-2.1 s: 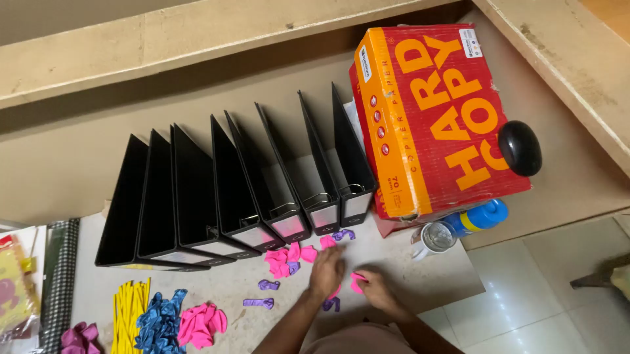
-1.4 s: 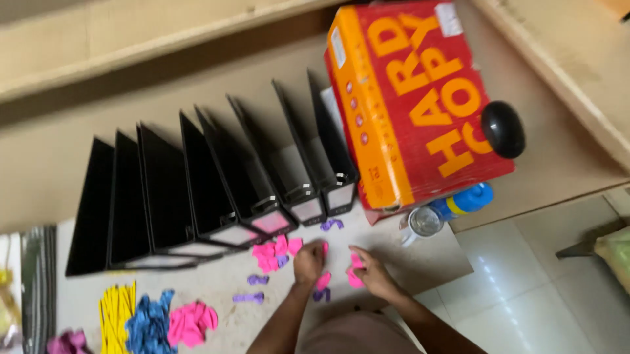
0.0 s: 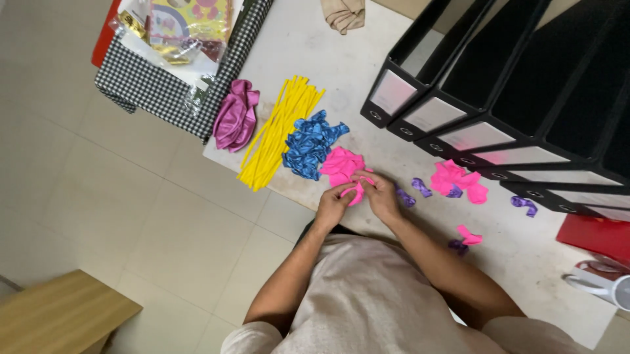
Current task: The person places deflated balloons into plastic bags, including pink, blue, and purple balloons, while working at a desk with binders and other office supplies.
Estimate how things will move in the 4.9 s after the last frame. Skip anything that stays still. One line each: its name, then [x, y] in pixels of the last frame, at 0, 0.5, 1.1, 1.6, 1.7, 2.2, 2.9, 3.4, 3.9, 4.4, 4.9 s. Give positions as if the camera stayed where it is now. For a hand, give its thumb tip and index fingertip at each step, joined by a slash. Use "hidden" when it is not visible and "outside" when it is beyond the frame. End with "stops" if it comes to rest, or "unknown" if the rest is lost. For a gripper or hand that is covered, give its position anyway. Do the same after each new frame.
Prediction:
pink balloon: [354, 193] [348, 171] hidden hidden hidden hidden hidden hidden hidden hidden hidden
pink balloon: [350, 195] [344, 172] hidden hidden hidden hidden hidden hidden hidden hidden hidden
pink balloon: [470, 236] [470, 236] [451, 234] [468, 236] [472, 239] [497, 246] [450, 229] [364, 192] [349, 178] hidden hidden
pink balloon: hidden hidden hidden [439, 184] [437, 186] [485, 237] [453, 234] [358, 194] [344, 179] hidden hidden
left hand: [354, 191]/[355, 183] [342, 169]/[339, 163] [388, 183]/[390, 180] [441, 204]/[444, 197] [439, 202]/[440, 197] [475, 223]/[480, 220] [456, 228]/[461, 220] [361, 190]/[363, 180] [348, 178]/[344, 171] [364, 172]/[364, 158] [399, 192]/[400, 186]
right hand: [361, 180]/[355, 172] [356, 178]/[368, 158] [452, 234]/[463, 227] [476, 234]/[474, 231] [484, 236]/[481, 233] [510, 248]/[514, 241] [452, 230]/[455, 219] [365, 189]/[361, 180] [369, 180]/[373, 172] [429, 186]/[434, 173] [461, 198]/[461, 194]

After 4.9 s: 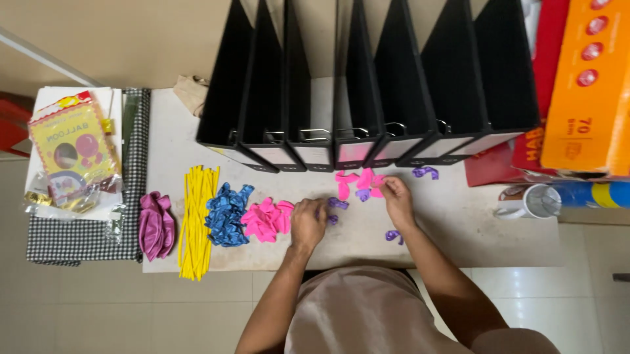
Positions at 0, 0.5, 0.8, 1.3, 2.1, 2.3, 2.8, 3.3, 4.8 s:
pink balloon: [378, 186] [444, 227] [448, 228] [399, 213] [286, 219] [278, 211] hidden hidden hidden
pink balloon: hidden [348, 188] [381, 192] [394, 207] [280, 217] [274, 207] hidden hidden hidden
pink balloon: hidden hidden hidden hidden hidden hidden [372, 174] [362, 186] [394, 208]
left hand: [323, 206]/[321, 200] [351, 197]/[342, 197] [375, 198]/[373, 199] [402, 207]/[396, 195] [288, 223]/[272, 212] [274, 211]/[267, 207] [274, 209]/[273, 204] [293, 204]/[294, 198] [388, 213]/[392, 199]
right hand: [380, 185]/[379, 181] [446, 217]/[444, 213] [448, 215]/[446, 206] [400, 200]/[389, 195] [287, 212]/[281, 211] [284, 206]/[279, 203] [342, 184]/[343, 173] [359, 191]/[360, 188] [400, 194]/[391, 193]

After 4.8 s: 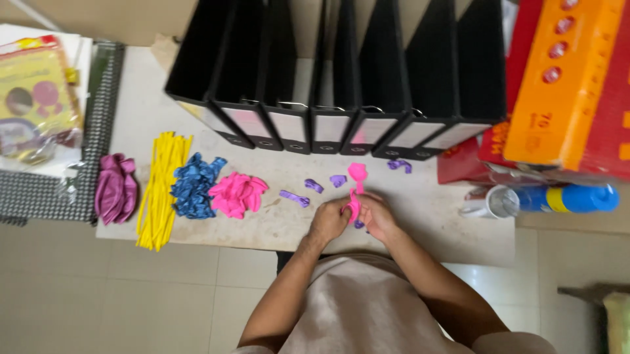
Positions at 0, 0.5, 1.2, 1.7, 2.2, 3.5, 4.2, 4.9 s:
long purple balloon: [294, 198] [294, 198] [294, 198] [294, 198] [294, 198] [294, 198] [294, 208] [293, 218]
pink balloon: [354, 206] [280, 209] [237, 199] hidden hidden hidden hidden hidden
pink balloon: [357, 172] [357, 172] [357, 172] [357, 172] [357, 172] [319, 221] [221, 206] hidden
left hand: [348, 209]/[353, 196] [285, 217]/[279, 214] [234, 206]/[234, 202] [240, 191]/[235, 185] [341, 201]/[340, 200] [325, 224]/[314, 216] [228, 212]/[221, 201] [280, 207]/[284, 198]
right hand: [362, 194]/[354, 193] [285, 206]/[283, 204] [248, 190]/[246, 192] [286, 197]/[284, 194] [363, 224]/[360, 220] [325, 214]/[320, 213] [277, 209]/[276, 198] [303, 229]/[301, 223]

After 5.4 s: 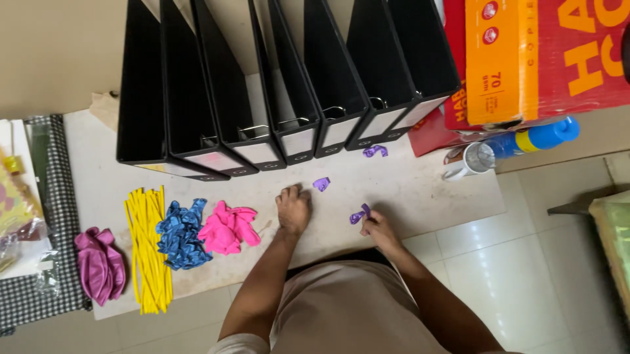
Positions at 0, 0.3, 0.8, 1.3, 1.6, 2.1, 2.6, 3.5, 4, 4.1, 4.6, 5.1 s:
long purple balloon: [366, 210] [381, 204] [368, 199] [323, 204] [294, 208] [294, 199] stops
purple balloon: [331, 189] [350, 186] [366, 200] [302, 206] [282, 200] [274, 193] stops
purple balloon: [356, 217] [356, 217] [356, 217] [362, 216] [345, 217] [300, 214] [278, 193] [299, 200] stops
folded purple balloon: [321, 184] [321, 184] [321, 184] [321, 184] [321, 184] [321, 184] [319, 180] [358, 190] [319, 196] [318, 191] [321, 184] [321, 184]
purple balloon: [375, 150] [375, 150] [375, 150] [375, 150] [375, 150] [375, 150] [375, 150] [375, 150] [387, 139] [380, 137] [345, 198] [311, 196]
left hand: [306, 200]/[307, 195] [345, 185]/[346, 185] [362, 195]/[368, 198] [301, 207]/[300, 208] [287, 206]/[274, 198] [290, 209]/[292, 204] [271, 195]/[275, 188] [358, 196]/[355, 187] [325, 194]/[317, 190] [324, 197]/[315, 192] [346, 201]/[340, 194] [317, 208]/[306, 200]
right hand: [364, 223]/[362, 225] [382, 210]/[379, 213] [366, 205]/[366, 210] [373, 221]/[360, 211] [348, 217]/[347, 215] [309, 213]/[309, 208] [318, 190]/[318, 169] [364, 187]/[356, 192] [391, 147]/[399, 137] [389, 144]/[393, 141] [349, 193]/[346, 192] [328, 178]/[329, 164]

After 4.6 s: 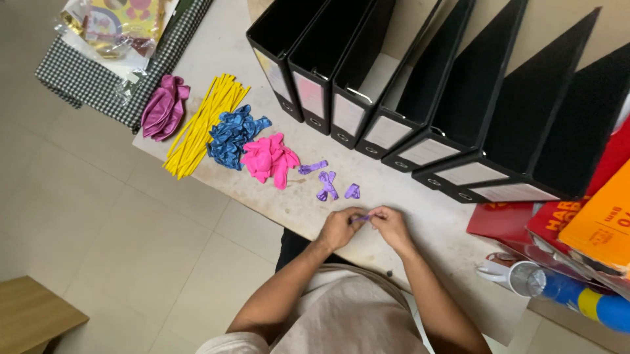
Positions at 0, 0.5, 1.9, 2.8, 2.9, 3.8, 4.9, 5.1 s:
purple balloon: [363, 218] [339, 193] [350, 202] stops
yellow balloon packet: [123, 20] [123, 20] [123, 20] [123, 20] [123, 20] [167, 15] outside outside
clear packet with gold stripe: [77, 25] [77, 25] [77, 25] [90, 22] [90, 19] outside outside [128, 18]
clear packet with maroon and gold bands: hidden hidden hidden hidden hidden [223, 54] [207, 36] [230, 42]
left hand: [363, 221]/[362, 212] [335, 206]/[333, 192] [247, 229]/[255, 224] [130, 49]/[113, 27] [133, 46]/[118, 24] [143, 47]/[144, 45] [126, 14]/[134, 6] [138, 9]/[158, 31]
right hand: [370, 218]/[368, 216] [364, 193]/[374, 183] [266, 263]/[266, 258] [160, 119]/[166, 111] [154, 111]/[164, 103] [171, 76]/[182, 73] [157, 67]/[176, 61] [176, 87]/[193, 75]

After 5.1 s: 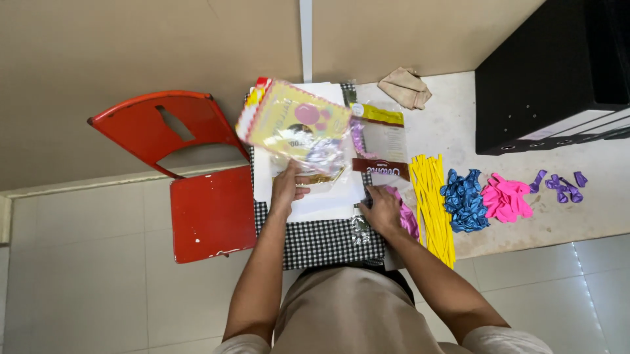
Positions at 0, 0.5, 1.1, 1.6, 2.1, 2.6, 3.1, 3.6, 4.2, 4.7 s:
yellow balloon packet: [295, 126] [310, 110] stops
clear packet with gold stripe: [317, 172] [310, 164] [326, 162] stops
clear plastic bag: hidden [400, 182] [449, 220] [498, 235] [586, 269] [604, 270] [540, 241] [450, 188] [425, 196] [462, 201]
left hand: [289, 161]/[303, 170] [310, 172]/[312, 167] [385, 199]/[402, 206] [454, 217]/[454, 219] [567, 257]/[565, 237] [603, 292]/[603, 275] [493, 228]/[494, 226] [453, 242]/[455, 236] [406, 208]/[397, 193] [461, 223]/[454, 186]
right hand: [360, 207]/[371, 186] [436, 194]/[431, 191] [521, 207]/[516, 205] [548, 259]/[537, 252] outside [577, 269]/[595, 285] [536, 253]/[553, 270] [437, 217]/[447, 223] [407, 241]/[410, 234] [496, 177]/[489, 170]

